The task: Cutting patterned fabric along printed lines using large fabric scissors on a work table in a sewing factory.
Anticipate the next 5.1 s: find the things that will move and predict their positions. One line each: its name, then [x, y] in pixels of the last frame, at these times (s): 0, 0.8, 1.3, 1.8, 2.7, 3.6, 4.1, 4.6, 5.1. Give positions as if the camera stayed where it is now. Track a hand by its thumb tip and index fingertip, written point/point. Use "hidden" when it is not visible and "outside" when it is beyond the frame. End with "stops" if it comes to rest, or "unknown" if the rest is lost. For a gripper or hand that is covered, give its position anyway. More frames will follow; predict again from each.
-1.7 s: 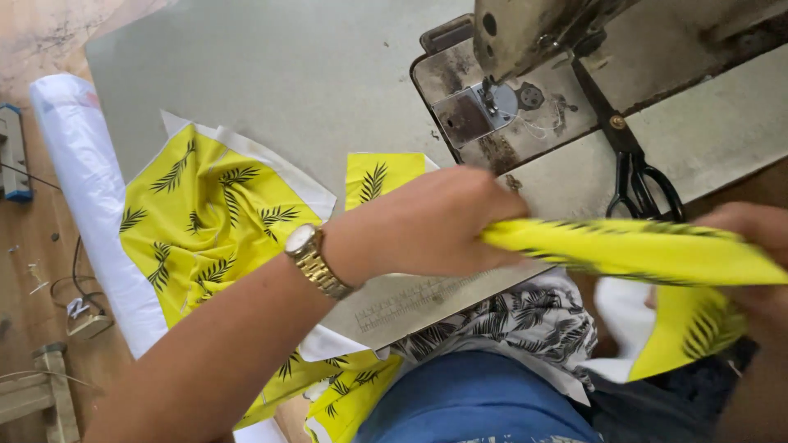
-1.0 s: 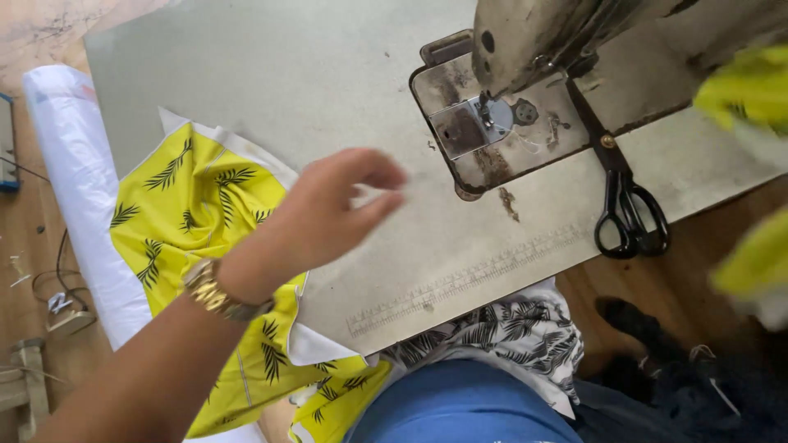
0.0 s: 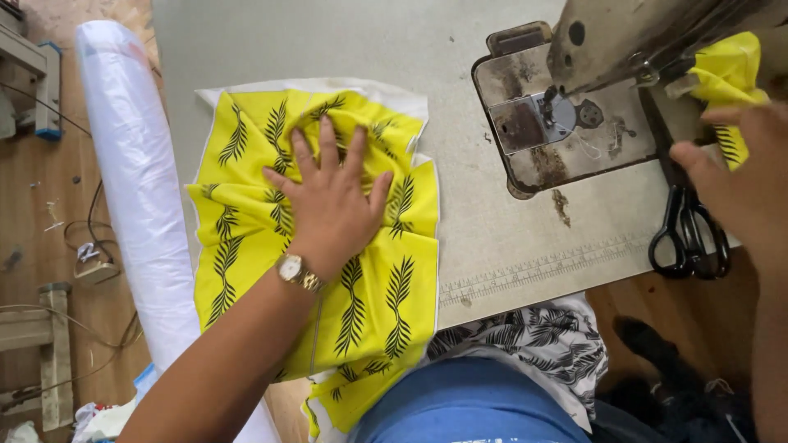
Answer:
large black fabric scissors: [675, 178] [682, 202] [647, 332] [600, 363] [588, 337] [570, 311] [570, 304] [556, 285] [547, 270]
large yellow leaf-print fabric panel: [320, 234] [340, 215] [358, 224] [358, 218] [356, 211] [344, 209] [343, 208] [337, 212] [335, 212]
left hand: [391, 170]/[362, 124] [397, 234]/[374, 158] [393, 230]/[357, 186] [431, 259]/[390, 160] [434, 264]/[393, 161] [438, 265]/[392, 160] [439, 268]/[392, 161] stops
right hand: [682, 148]/[712, 118] [657, 293]/[700, 257] [685, 394]/[657, 388] [657, 423]/[608, 396] [630, 395]/[609, 401] [592, 365]/[588, 370] [586, 356]/[591, 363] [573, 341]/[585, 349] [559, 323]/[576, 333]

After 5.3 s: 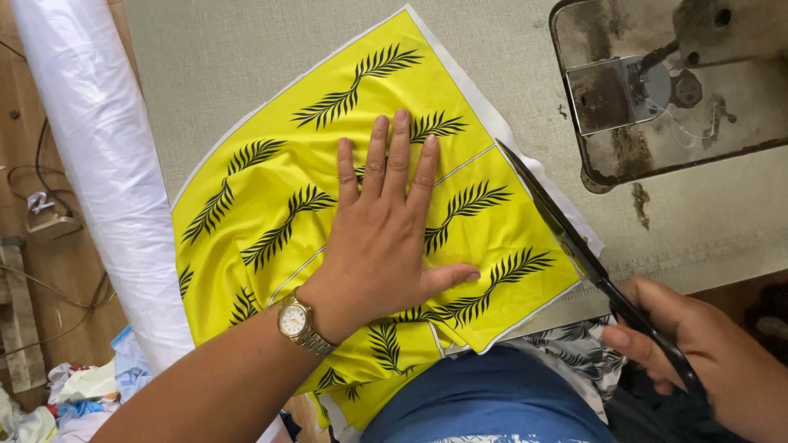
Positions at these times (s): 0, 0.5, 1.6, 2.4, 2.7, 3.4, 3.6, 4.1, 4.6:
large black fabric scissors: [591, 267] [579, 254] [553, 228] [546, 211] [534, 189] [525, 175] [518, 168] [505, 151] [493, 132]
left hand: [482, 274]/[435, 138] [481, 277]/[435, 139] [481, 284]/[424, 145] [481, 289]/[423, 148] stops
right hand: [601, 329]/[625, 340] [584, 306]/[590, 318] [557, 278]/[571, 296] [559, 256]/[583, 280] [543, 240]/[575, 260] [534, 224]/[582, 238] [527, 218]/[570, 239] [511, 197]/[551, 221] [497, 176]/[538, 206]

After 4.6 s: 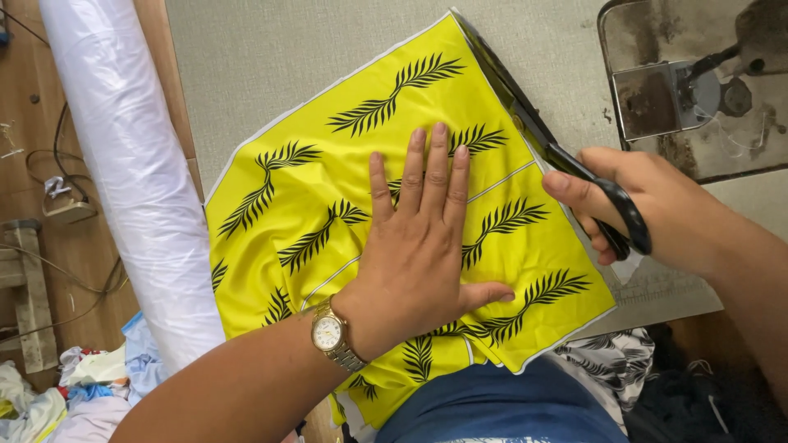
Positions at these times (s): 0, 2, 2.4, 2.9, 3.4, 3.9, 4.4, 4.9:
large black fabric scissors: [542, 135] hidden hidden hidden [700, 367] [704, 340] [690, 369] [651, 393]
large yellow leaf-print fabric panel: [411, 226] [367, 211] [396, 33] [434, 132] [442, 95] [446, 152] [481, 156] [453, 158]
left hand: [518, 296]/[465, 148] [414, 200]/[323, 110] [503, 53]/outside [451, 141]/[387, 53] outside [467, 213]/[379, 122] [578, 331]/[591, 225] [481, 238]/[436, 125]

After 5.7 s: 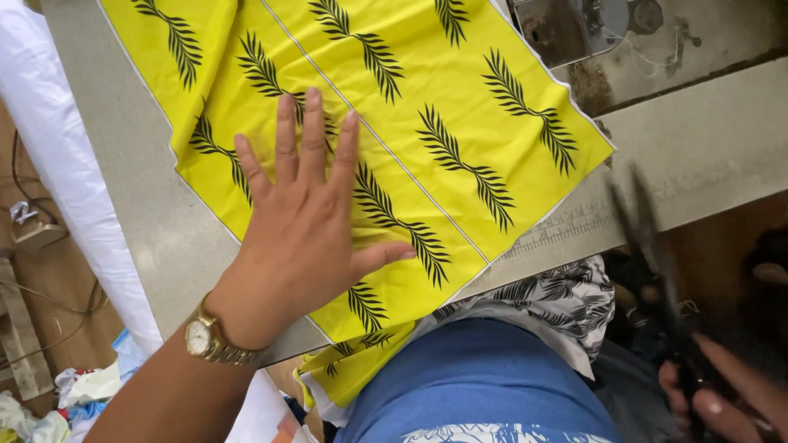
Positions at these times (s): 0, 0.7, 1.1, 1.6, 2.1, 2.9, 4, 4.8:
large black fabric scissors: [667, 314] [560, 349] [575, 347] [553, 320] [547, 309] [519, 277] [497, 245] [587, 341]
large yellow leaf-print fabric panel: [351, 117] [357, 132] [360, 133] [365, 129] [365, 125] [362, 129] [352, 123] [353, 123]
left hand: [417, 248]/[350, 114] [408, 291]/[337, 127] [406, 295]/[332, 126] [399, 301]/[316, 131] [399, 306]/[316, 132] [403, 306]/[316, 134] [401, 306]/[318, 127] [522, 380]/[534, 235]
right hand: [707, 404]/[677, 354] [593, 425]/[580, 402] [611, 428]/[598, 397] [569, 386]/[556, 370] [560, 376]/[565, 371] [538, 350]/[545, 346] [508, 311]/[521, 313] [651, 421]/[638, 357]

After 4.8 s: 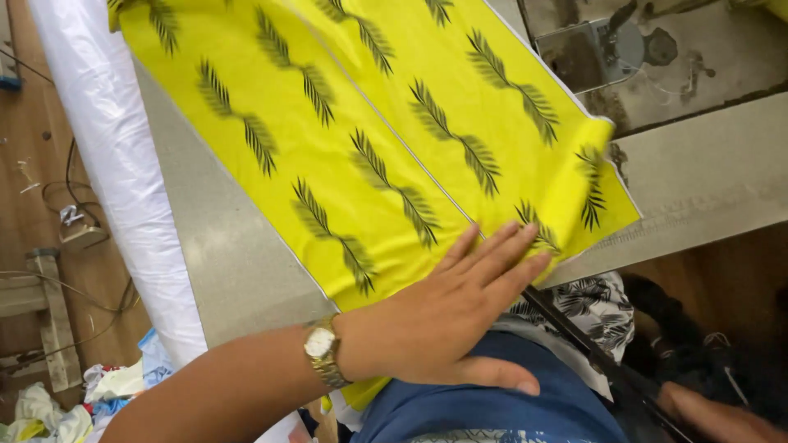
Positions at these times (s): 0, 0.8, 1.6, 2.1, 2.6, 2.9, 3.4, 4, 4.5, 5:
large black fabric scissors: [603, 359] hidden [606, 345] [574, 323] [550, 297] [558, 298] [530, 268] [516, 247] [499, 230] [480, 214]
large yellow leaf-print fabric panel: [382, 135] [394, 160] [399, 162] [391, 157] [388, 155] [389, 155] [389, 159] [392, 159] [382, 151] [382, 148]
left hand: [531, 375]/[545, 242] [397, 263]/[342, 126] [403, 268]/[336, 129] [381, 269]/[300, 117] [378, 269]/[295, 122] [379, 269]/[296, 121] [384, 269]/[296, 122] [386, 269]/[297, 121] stops

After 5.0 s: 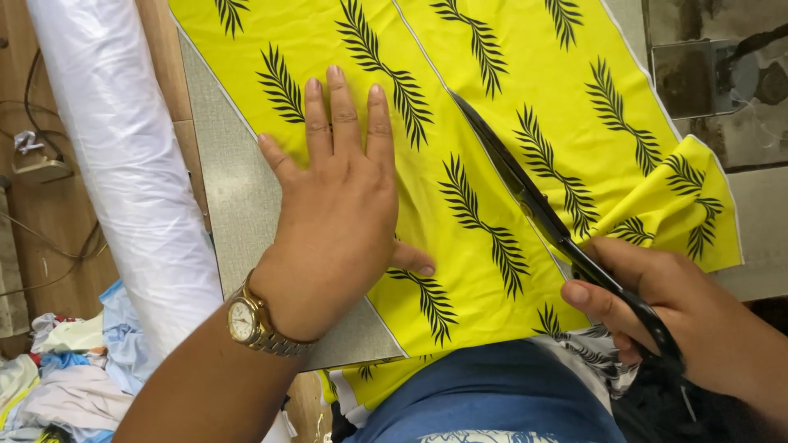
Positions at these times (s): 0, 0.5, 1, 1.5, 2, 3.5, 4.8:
large black fabric scissors: [553, 226] [537, 199] [599, 256] [622, 322] [572, 259] [532, 185] [476, 111]
large yellow leaf-print fabric panel: [462, 135] [459, 134] [462, 133] [470, 146] [460, 136] [453, 135] [443, 121]
left hand: [438, 273]/[375, 88] [438, 274]/[377, 88] [437, 294]/[406, 146] [482, 351]/[502, 268] [515, 326]/[514, 312] [534, 363]/[552, 223] [533, 355]/[557, 222]
right hand: [563, 288]/[590, 301] [545, 260]/[597, 276] [644, 306]/[617, 320] [666, 392]/[644, 363] [580, 323]/[608, 332] [546, 246]/[536, 244] [477, 157]/[535, 193]

